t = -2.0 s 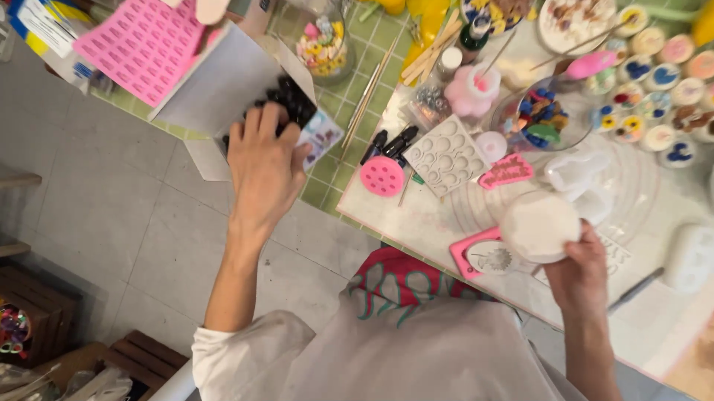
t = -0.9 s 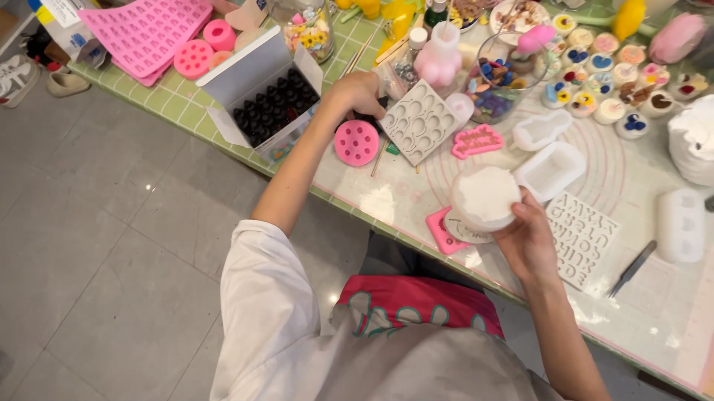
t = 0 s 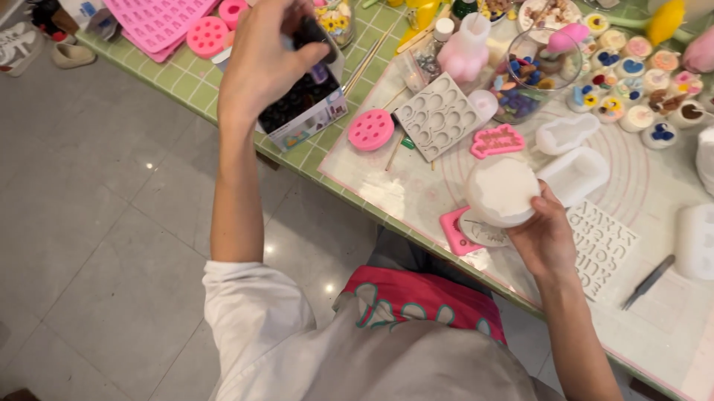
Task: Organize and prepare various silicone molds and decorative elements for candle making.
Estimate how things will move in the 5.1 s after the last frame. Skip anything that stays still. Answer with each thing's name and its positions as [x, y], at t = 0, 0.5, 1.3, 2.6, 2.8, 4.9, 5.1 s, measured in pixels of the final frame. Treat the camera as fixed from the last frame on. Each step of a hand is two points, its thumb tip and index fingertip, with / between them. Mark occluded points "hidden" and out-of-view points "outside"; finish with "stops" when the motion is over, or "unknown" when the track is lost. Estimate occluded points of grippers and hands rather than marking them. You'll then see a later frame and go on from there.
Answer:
round white silicone mold: [502, 192] [500, 193] [503, 194] [512, 198] [518, 197] [437, 61] [415, 40]
bunch of small black dye bottles: [311, 47] [294, 75] [289, 79] hidden hidden hidden hidden
clear bag of metal wick tabs: [421, 66] [421, 66] [421, 66] [421, 66] [414, 69] [371, 16] [371, 16]
left hand: [325, 54]/[306, 20] [303, 84]/[286, 66] [296, 89]/[284, 67] [386, 54]/[381, 38] [418, 65]/[408, 41] unknown
right hand: [536, 199]/[518, 177] [533, 201]/[516, 178] [535, 203]/[521, 180] [543, 207]/[526, 177] [549, 205]/[531, 174] [478, 83]/[465, 79] [455, 68]/[448, 72]

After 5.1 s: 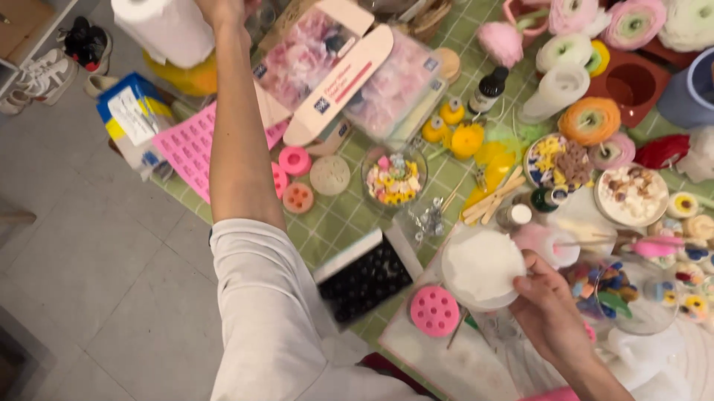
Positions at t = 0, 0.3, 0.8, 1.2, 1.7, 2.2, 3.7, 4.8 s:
round white silicone mold: [483, 268] [470, 265] [467, 288] outside outside outside stops
glass jar of colored wax pieces: [614, 294] [614, 294] [614, 294] [614, 294] [614, 294] [614, 294] outside hidden
right hand: [525, 279]/[514, 271] [504, 272]/[500, 267] [500, 308]/[502, 307] outside outside outside outside unknown

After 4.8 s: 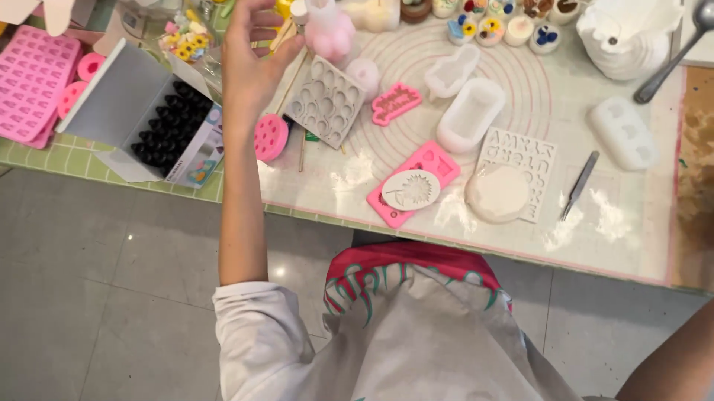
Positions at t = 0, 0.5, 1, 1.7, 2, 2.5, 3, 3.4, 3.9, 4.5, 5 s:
tall mold with pink candle and stick: [328, 29] [323, 23] [334, 20] outside [530, 33] [560, 59] [574, 59] [576, 71] stops
white shell-shaped vase: [625, 36] [625, 36] [625, 36] [610, 29] [678, 49] outside outside stops
metal spoon: [673, 61] [673, 61] [673, 61] [673, 61] [673, 61] [673, 61] [673, 61] [696, 52] [712, 60] outside outside
left hand: [305, 39]/outside [329, 12]/outside [339, 12]/outside outside [537, 17]/outside [573, 42]/outside [593, 47]/[598, 5] [575, 71]/[593, 1] [431, 80]/[429, 46] [450, 110]/[439, 82] [453, 122]/[450, 95]

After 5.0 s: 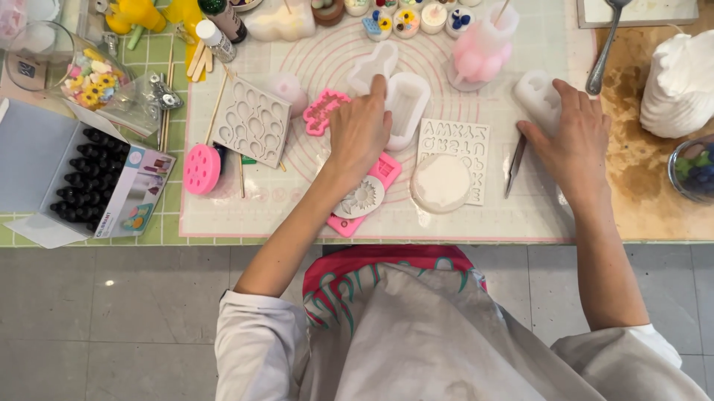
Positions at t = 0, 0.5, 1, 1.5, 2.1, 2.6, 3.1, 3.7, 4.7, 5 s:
tall mold with pink candle and stick: [483, 49] [483, 49] [483, 49] [483, 49] [495, 36] [526, 17] outside outside stops
white three-cavity silicone mold: [540, 98] [595, 88] [643, 119] [601, 140] [626, 115] [626, 115] [626, 115] [626, 115] [419, 50] [415, 52]
white rectangular silicone mold: [405, 109] [408, 88] [219, 84] [356, 122] [393, 137] [374, 133] [490, 60] [514, 57] stops
white cloud-shaped silicone mold: [373, 67] [373, 67] [373, 67] [373, 67] [373, 67] [373, 67] [373, 67] [373, 67] [357, 37] [370, 59]
left hand: [386, 113]/[377, 87] [383, 93]/[372, 85] [219, 114]/[185, 105] [326, 113]/[309, 100] [364, 114]/[354, 92] [346, 114]/[339, 99] [477, 36]/[476, 21] [506, 45]/[502, 26] [365, 46]/[344, 39] [393, 79]/[355, 52]
right hand: [525, 125]/[558, 87] [603, 100]/[603, 80] [685, 122]/[625, 114] [574, 154]/[603, 125] [463, 66]/outside [505, 22]/outside outside [573, 100]/[590, 61] [411, 76]/[428, 44] [414, 80]/[436, 39]

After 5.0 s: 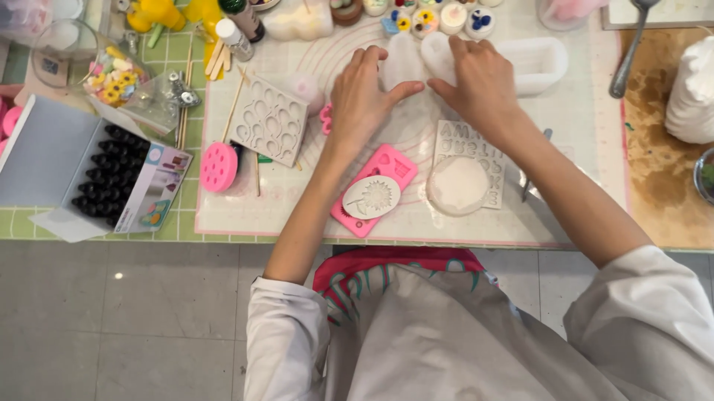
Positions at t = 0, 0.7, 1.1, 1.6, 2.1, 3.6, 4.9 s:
white three-cavity silicone mold: [441, 58] [460, 68] stops
gray square balloon-pattern mold: [269, 120] [259, 106] [279, 62] [328, 67] [322, 77] stops
small pale pink cylindrical mold: [305, 91] [305, 91] [339, 68] [381, 54] [378, 59] [366, 69] [366, 69]
thin pink sculpting tool: hidden [291, 128] [291, 128] [291, 128] [291, 128] [355, 112] [379, 106]
thin wooden sticks: [258, 176] [258, 176] [258, 176] [258, 176] [258, 176] [283, 141] [208, 78]
left hand: [417, 83]/[381, 56] [243, 102]/[246, 104] [266, 53]/[264, 55] [359, 80]/[341, 66] [299, 104]/[279, 108] [278, 115]/[273, 113] [224, 109]/[213, 90]
right hand: [437, 85]/[461, 46] [342, 121]/[333, 59] [338, 88]/[339, 50] [377, 69]/[381, 28] [374, 82]/[380, 40] [364, 122]/[350, 122] [389, 120]/[373, 119]

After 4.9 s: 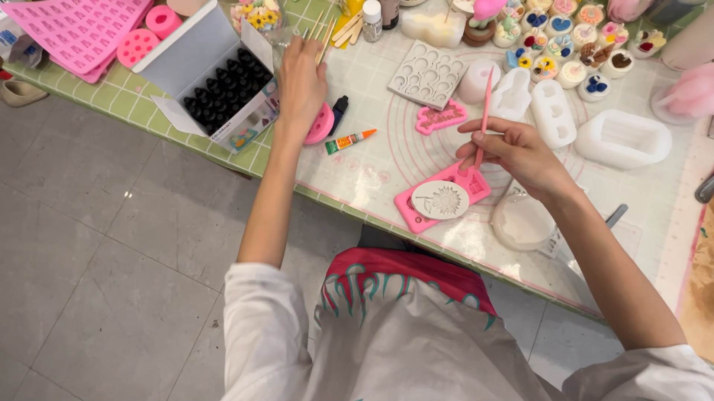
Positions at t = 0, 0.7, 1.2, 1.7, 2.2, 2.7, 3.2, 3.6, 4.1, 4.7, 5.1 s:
small dark dye bottle: [338, 113] [224, 55] [202, 100] [216, 119] [211, 110] [213, 105] [221, 108] hidden hidden hidden hidden
thin pink sculpting tool: [485, 117] [476, 122] [471, 127] [472, 125] [468, 126] [466, 129] [465, 129] [466, 131] [471, 128] [472, 132] [478, 131]
thin wooden sticks: [328, 39] [300, 72] stops
round pink mold with small holes: [320, 124] [320, 124] [320, 124] [320, 124] [320, 124] [320, 124] [320, 124] [320, 124] [320, 124] [366, 75] [367, 82]
left hand: [321, 73]/[319, 53] [241, 61]/[210, 30] [204, 103]/[177, 76] [216, 139]/[215, 108] [213, 101]/[203, 102] [209, 81]/[204, 88] [214, 91]/[204, 86] [238, 100]/[228, 99] [266, 97]/[263, 81] [376, 94]/[356, 56] [299, 49]/[289, 39]
right hand: [477, 135]/[460, 130] [475, 141]/[457, 137] [473, 142]/[455, 137] [475, 140]/[457, 136] [471, 142]/[454, 137] [468, 143]/[452, 140] [467, 143]/[451, 141] [468, 146]/[451, 143] [471, 144]/[455, 140] [471, 151]/[453, 147] [475, 151]/[457, 148]

